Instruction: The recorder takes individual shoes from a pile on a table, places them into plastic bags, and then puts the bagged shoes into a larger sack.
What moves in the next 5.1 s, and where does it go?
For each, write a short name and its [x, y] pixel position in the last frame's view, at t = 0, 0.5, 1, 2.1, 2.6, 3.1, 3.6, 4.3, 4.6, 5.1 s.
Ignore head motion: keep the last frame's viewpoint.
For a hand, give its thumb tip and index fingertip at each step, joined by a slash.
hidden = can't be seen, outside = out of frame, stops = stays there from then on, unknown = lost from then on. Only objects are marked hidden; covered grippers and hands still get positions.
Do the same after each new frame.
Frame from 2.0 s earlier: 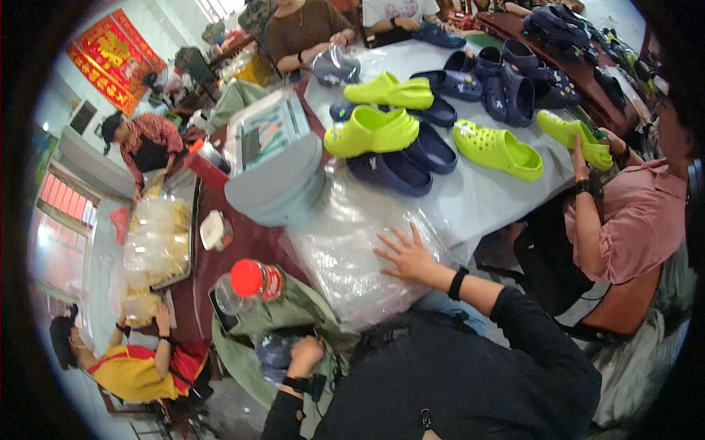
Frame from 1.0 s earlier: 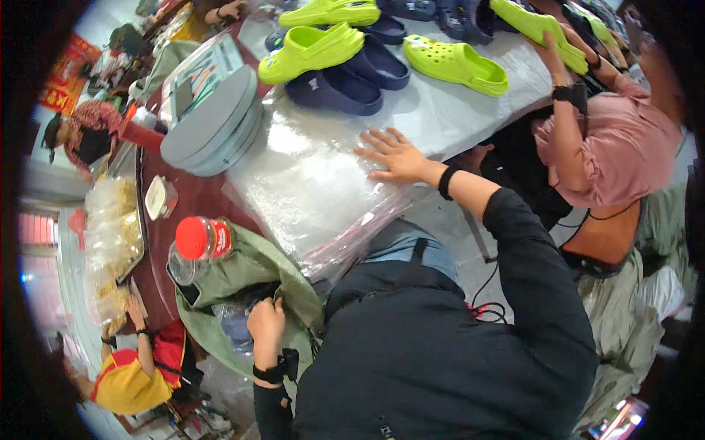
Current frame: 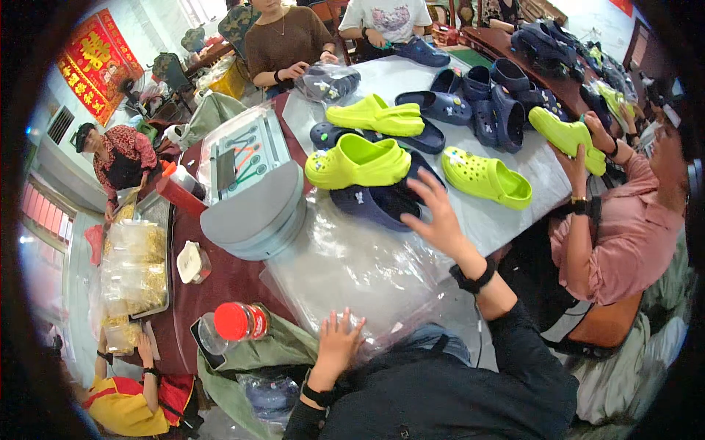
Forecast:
lime green clog with white and blue charm: [357, 163] [370, 166] [439, 313] [367, 285] [352, 290] [337, 281] [338, 277] [321, 276] [323, 269] [325, 261]
clear plastic bag: [352, 275] [352, 275] [346, 270] [341, 265] [351, 268] [356, 261] [360, 260] [356, 265] [362, 263] [363, 266]
left hand: [361, 338]/[364, 318] [367, 345]/[366, 320] [339, 320]/[342, 292] [373, 318]/[374, 295] [347, 317]/[323, 300] [339, 329]/[310, 302] [346, 340]/[320, 307] [344, 318]/[327, 294] [369, 317]/[364, 291] [366, 321]/[366, 292]
right hand: [403, 220]/[407, 188] [413, 177]/[412, 166] [499, 284]/[477, 273] [410, 325]/[417, 291] [397, 348]/[383, 298] [379, 343]/[366, 288] [386, 331]/[369, 288] [372, 331]/[355, 301] [378, 291]/[380, 262] [410, 188]/[415, 161]

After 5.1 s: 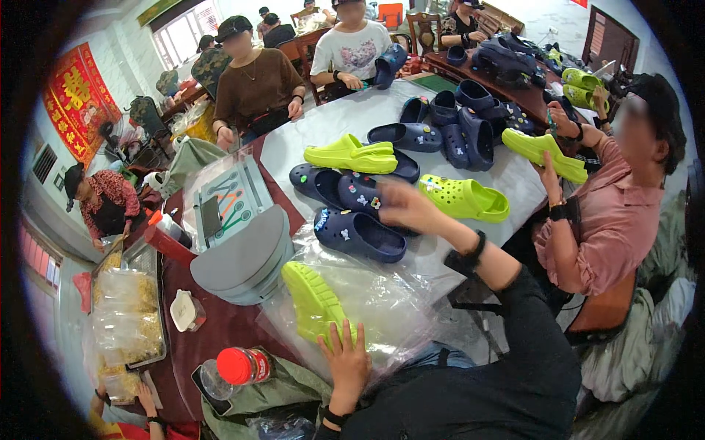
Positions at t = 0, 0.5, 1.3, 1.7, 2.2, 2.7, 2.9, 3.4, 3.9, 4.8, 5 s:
lime green clog with white and blue charm: [315, 302] [317, 303] [314, 303] [316, 305] [313, 310] [311, 307] [318, 308] [337, 284] outside [251, 439] [246, 437]
lime green clog: [350, 155] [353, 159] [442, 341] [388, 315] [346, 285] [333, 281] [342, 279] [345, 257] [234, 401] outside outside
clear plastic bag: [352, 302] [360, 301] [346, 315] [347, 312] [335, 301] [327, 303] [331, 308] [348, 290] outside outside outside
green woven sack: [268, 407] [268, 407] [268, 407] [268, 407] [268, 407] [268, 407] [268, 407] [286, 425] outside [300, 420] [301, 433]
left hand: [365, 354]/[360, 326] [368, 356]/[367, 327] [372, 333]/[365, 308] [395, 338]/[400, 314] [399, 348]/[407, 326] [390, 353]/[395, 329] [376, 373]/[365, 347] [357, 433]/[348, 431] outside outside outside
right hand: [388, 222]/[389, 195] [379, 183]/[380, 163] [499, 352]/[500, 318] [420, 361]/[437, 334] [383, 340]/[383, 300] [368, 346]/[355, 319] [368, 340]/[360, 307] [401, 300]/[395, 281] [353, 415]/[317, 392] outside/[290, 439] outside

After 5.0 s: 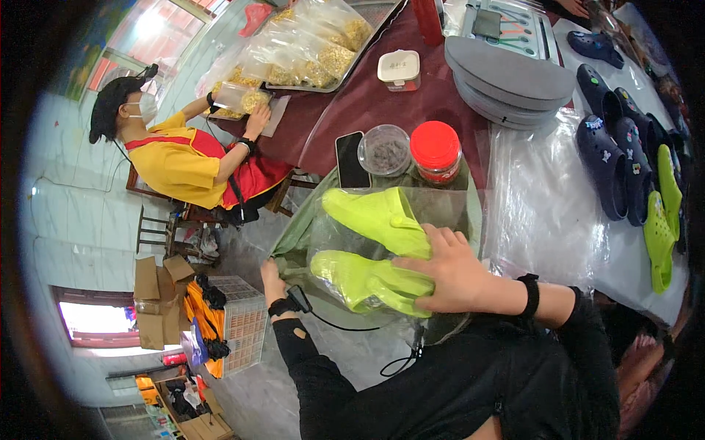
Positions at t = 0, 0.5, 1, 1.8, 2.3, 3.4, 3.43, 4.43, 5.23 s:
lime green clog with white and blue charm: [377, 220] [327, 258] [336, 252] [336, 252] [336, 252] [336, 252] [336, 252] [339, 246] [343, 242]
lime green clog: [371, 283] [360, 249] hidden hidden hidden hidden hidden hidden hidden
clear plastic bag: [386, 255] [349, 263] [340, 253] [340, 253] [340, 253] [340, 253] [340, 253] [343, 247] hidden
green woven sack: [374, 253] [375, 244] [375, 245] [394, 234] [396, 231] [390, 237] [388, 239] [396, 243] [396, 232]
left hand: [276, 253]/[283, 251] [289, 252]/[280, 246] [278, 247]/[284, 245] [306, 218]/[313, 215] [352, 196]/[311, 178] [296, 200]/[295, 185] [286, 200]/[286, 185] [364, 285]/[362, 251] [406, 246]/[391, 205]
right hand: [422, 296]/[402, 258] [355, 310]/[339, 277] [392, 305]/[382, 276] [447, 294]/[435, 285] [431, 295]/[428, 287] [467, 301]/[465, 297] [468, 305]/[467, 301] [460, 305]/[461, 300] [457, 303]/[453, 299]

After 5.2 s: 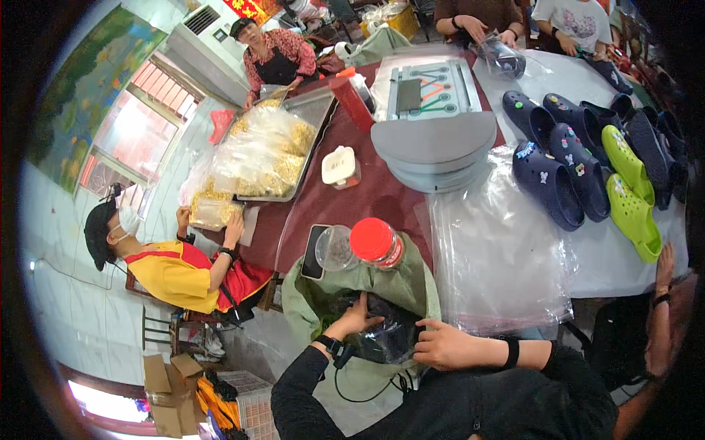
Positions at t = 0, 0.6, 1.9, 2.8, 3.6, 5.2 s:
navy clog with green and pink charms: [579, 170] [579, 170] [579, 170] [569, 166] [526, 237] [544, 307]
bagged pair of navy clogs: [378, 328] [382, 325] hidden [367, 317] stops
green woven sack: [361, 313] [362, 311] [359, 294] [371, 304] stops
left hand: [383, 321]/[362, 288] [374, 321]/[357, 295] [507, 278]/[517, 265] [471, 308]/[477, 287] [464, 307]/[481, 288] [508, 279]/[513, 252]
right hand: [428, 360]/[423, 358] [428, 361]/[424, 357] [421, 368]/[410, 327] [575, 199]/[597, 195] [556, 255]/[549, 235] [570, 349]/[570, 318]

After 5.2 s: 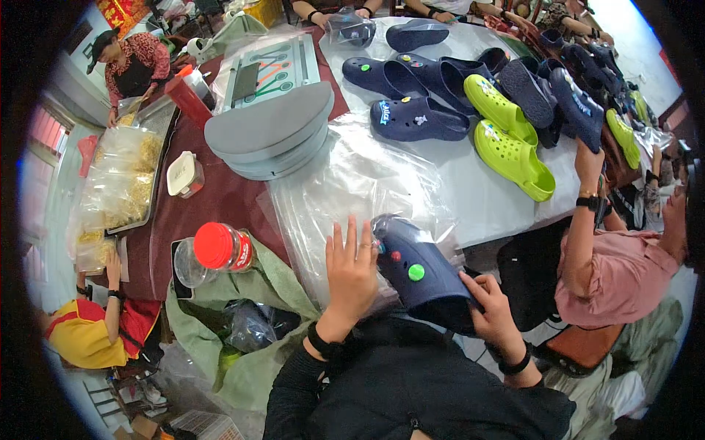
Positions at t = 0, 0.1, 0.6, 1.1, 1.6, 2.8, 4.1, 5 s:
clear plastic bag: [358, 209] [358, 207] [388, 204] [377, 213] [348, 210] [354, 209] [364, 216] [364, 212]
navy clog with green and pink charms: [424, 273] [425, 277] [429, 249] [418, 244] [393, 229] [352, 216] [336, 216] [344, 202]
left hand: [373, 252]/[370, 224] [374, 247]/[365, 217] [384, 252]/[381, 222] [406, 261]/[404, 232] [417, 278]/[429, 252] [339, 257]/[326, 218] [377, 264]/[364, 226] [385, 275]/[398, 256]
right hand: [474, 305]/[462, 276] [475, 306]/[463, 278] [451, 292]/[449, 259] [442, 287]/[439, 254] [432, 274]/[435, 241] [380, 287]/[387, 229] [378, 274]/[378, 237] [383, 271]/[389, 232]

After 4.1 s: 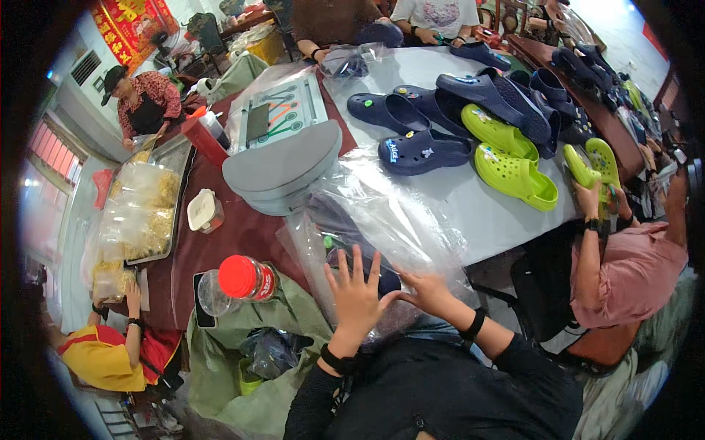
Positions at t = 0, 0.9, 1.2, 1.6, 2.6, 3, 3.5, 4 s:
navy clog with green and pink charms: [350, 244] [361, 232] [361, 231] [346, 241] [346, 244] [343, 240] [342, 244] [341, 239]
navy clog with blue lettering charm: [424, 152] [424, 152] [424, 152] [424, 152] [424, 152] [425, 150] [425, 171] [438, 182]
left hand: [392, 288]/[378, 254] [400, 298]/[411, 280] [404, 300]/[416, 281] [405, 293]/[410, 269] [395, 293]/[400, 267] [395, 290]/[400, 265] [393, 294]/[399, 270] [389, 293]/[394, 272]
right hand: [394, 299]/[391, 263] [399, 295]/[402, 258] [408, 294]/[406, 258] [404, 298]/[395, 267] [420, 302]/[408, 278] [442, 168]/[452, 145] [421, 174]/[432, 173] [454, 143]/[464, 130]

